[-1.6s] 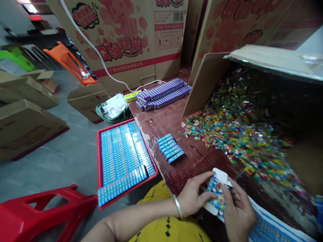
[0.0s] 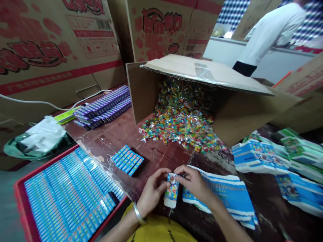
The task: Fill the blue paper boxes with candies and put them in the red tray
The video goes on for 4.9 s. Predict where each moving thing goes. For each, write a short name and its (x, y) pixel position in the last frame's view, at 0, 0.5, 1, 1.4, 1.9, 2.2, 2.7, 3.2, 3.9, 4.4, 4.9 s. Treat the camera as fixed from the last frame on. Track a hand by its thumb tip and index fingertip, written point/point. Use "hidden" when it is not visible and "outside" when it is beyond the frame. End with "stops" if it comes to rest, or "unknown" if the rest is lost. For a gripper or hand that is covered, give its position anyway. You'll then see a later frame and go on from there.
blue paper candy box: (172, 190) (165, 170) (173, 176) (169, 180) (168, 177) (170, 181) (169, 182) (164, 182) (140, 170) (135, 173) (134, 172)
small wrapped candies: hidden (186, 143) (177, 155) hidden hidden hidden hidden hidden hidden hidden hidden
left hand: (171, 183)/(171, 174) (167, 179)/(164, 168) (174, 185)/(175, 174) (171, 181)/(169, 173) (169, 177)/(166, 165) (174, 181)/(169, 173) (171, 181)/(167, 169) (166, 177)/(163, 170) (110, 167)/(110, 159) (117, 166)/(117, 155) (117, 166)/(116, 155)
right hand: (176, 176)/(176, 174) (186, 149)/(185, 144) (181, 159)/(180, 157) (175, 169)/(173, 173) (173, 175)/(172, 166) (173, 173)/(174, 174) (171, 169)/(172, 171) (166, 195)/(164, 169) (134, 180)/(146, 156) (128, 181)/(137, 155) (125, 177)/(135, 153)

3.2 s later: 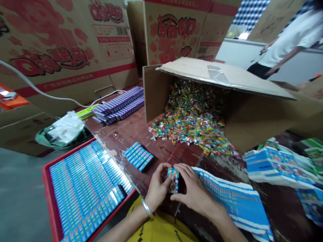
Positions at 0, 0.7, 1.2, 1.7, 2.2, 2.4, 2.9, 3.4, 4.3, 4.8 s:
blue paper candy box: (173, 180) (150, 166) (145, 169) (144, 167) (140, 167) (140, 167) (141, 174) (112, 203) (111, 197) hidden
small bunch of filled blue boxes: (143, 160) (143, 160) (143, 163) (142, 163) (140, 162) (139, 162) (142, 169) (114, 195) (113, 195) hidden
left hand: (175, 176)/(173, 168) (124, 160)/(124, 153) (130, 160)/(130, 150) (130, 160)/(129, 150) (129, 160)/(129, 150) (130, 161)/(129, 151) (124, 160)/(123, 147) (108, 191)/(113, 186) (109, 197)/(112, 188) (117, 197)/(117, 179)
right hand: (174, 193)/(173, 168) (144, 175)/(156, 154) (138, 176)/(148, 152) (136, 171)/(146, 150) (133, 168)/(138, 153) (134, 168)/(138, 155) (136, 174)/(137, 164) (113, 207)/(105, 202) (117, 203)/(105, 199) (118, 203)/(110, 197)

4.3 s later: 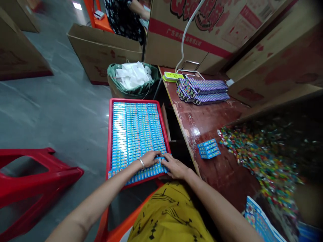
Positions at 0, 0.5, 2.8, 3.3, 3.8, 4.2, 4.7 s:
left hand: (160, 163)/(163, 157) (163, 166)/(166, 151) (175, 151)/(171, 152) (174, 155)/(172, 155) (171, 155)/(168, 157) (162, 133)/(161, 136) (230, 169)/(226, 143)
right hand: (169, 174)/(161, 163) (166, 173)/(161, 163) (176, 165)/(174, 164) unknown

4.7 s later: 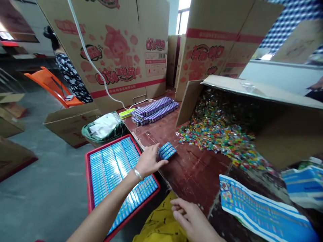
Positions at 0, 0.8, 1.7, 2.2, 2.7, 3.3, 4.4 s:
row of four filled blue boxes: (167, 152) (173, 162) (178, 163) (176, 163) (175, 151) stops
blue paper candy box: (227, 194) (227, 194) (227, 194) (227, 194) (227, 194) (232, 189) (226, 177)
left hand: (167, 162)/(161, 144) (177, 169)/(176, 145) (170, 157)/(166, 148) (180, 169)/(179, 154) (199, 163)/(189, 140) (242, 208)/(228, 171) (233, 179)/(232, 177)
right hand: (176, 213)/(170, 206) (193, 166)/(195, 147) (190, 152)/(179, 146) (215, 153)/(210, 142) (246, 181)/(239, 177) (241, 173)/(238, 174) unknown

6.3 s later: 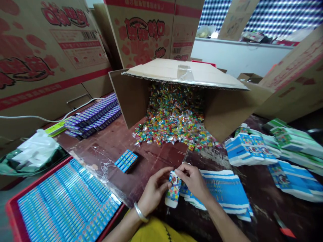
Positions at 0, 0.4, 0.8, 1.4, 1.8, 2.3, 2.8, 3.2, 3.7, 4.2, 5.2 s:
blue paper candy box: (174, 189) (172, 185) (165, 174) (173, 177) (171, 173) (171, 181) (168, 184) (165, 185) (148, 170) (132, 167) (132, 166)
blue paper candy box: (185, 187) (185, 187) (185, 187) (185, 187) (185, 187) (185, 187) (185, 187) (185, 187) (185, 187) (185, 187) (172, 186)
small wrapped candies: hidden (192, 148) (193, 147) (177, 168) hidden hidden hidden hidden hidden hidden hidden
left hand: (173, 184)/(173, 171) (169, 180)/(164, 178) (164, 178)/(163, 172) (173, 185)/(172, 179) (172, 180)/(168, 163) (172, 184)/(168, 172) (168, 183)/(165, 172) (165, 182)/(164, 169) (150, 175)/(149, 172) (155, 175)/(150, 163) (179, 193)/(182, 175)
right hand: (177, 173)/(178, 177) (191, 153)/(191, 154) (196, 147)/(194, 148) (176, 165)/(175, 167) (182, 167)/(179, 162) (176, 173)/(175, 172) (170, 172)/(173, 171) (168, 175)/(169, 173) (167, 190)/(169, 160) (196, 166)/(192, 161) (179, 186)/(177, 177)

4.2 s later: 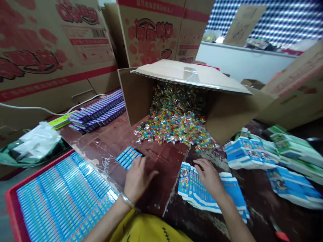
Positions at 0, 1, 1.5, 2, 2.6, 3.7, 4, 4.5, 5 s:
blue paper candy box: (184, 179) (176, 181) (170, 175) (170, 182) (165, 184) (163, 173) (162, 170) (166, 171) (163, 169)
small wrapped candies: hidden hidden hidden hidden hidden (174, 136) (177, 141) (168, 160) hidden
left hand: (157, 172)/(152, 161) (180, 189)/(184, 174) (172, 173)/(172, 172) (169, 179)/(170, 169) (166, 178)/(163, 169) (163, 179)/(160, 167) (163, 177)/(161, 174) (168, 178)/(168, 170) (165, 175)/(161, 161)
right hand: (197, 166)/(193, 161) (180, 184)/(178, 175) (174, 174)/(177, 179) (174, 173)/(174, 171) (170, 170)/(173, 170) (173, 140)/(172, 138) (179, 141)/(178, 142) (175, 158)/(172, 156) (171, 165)/(169, 159)

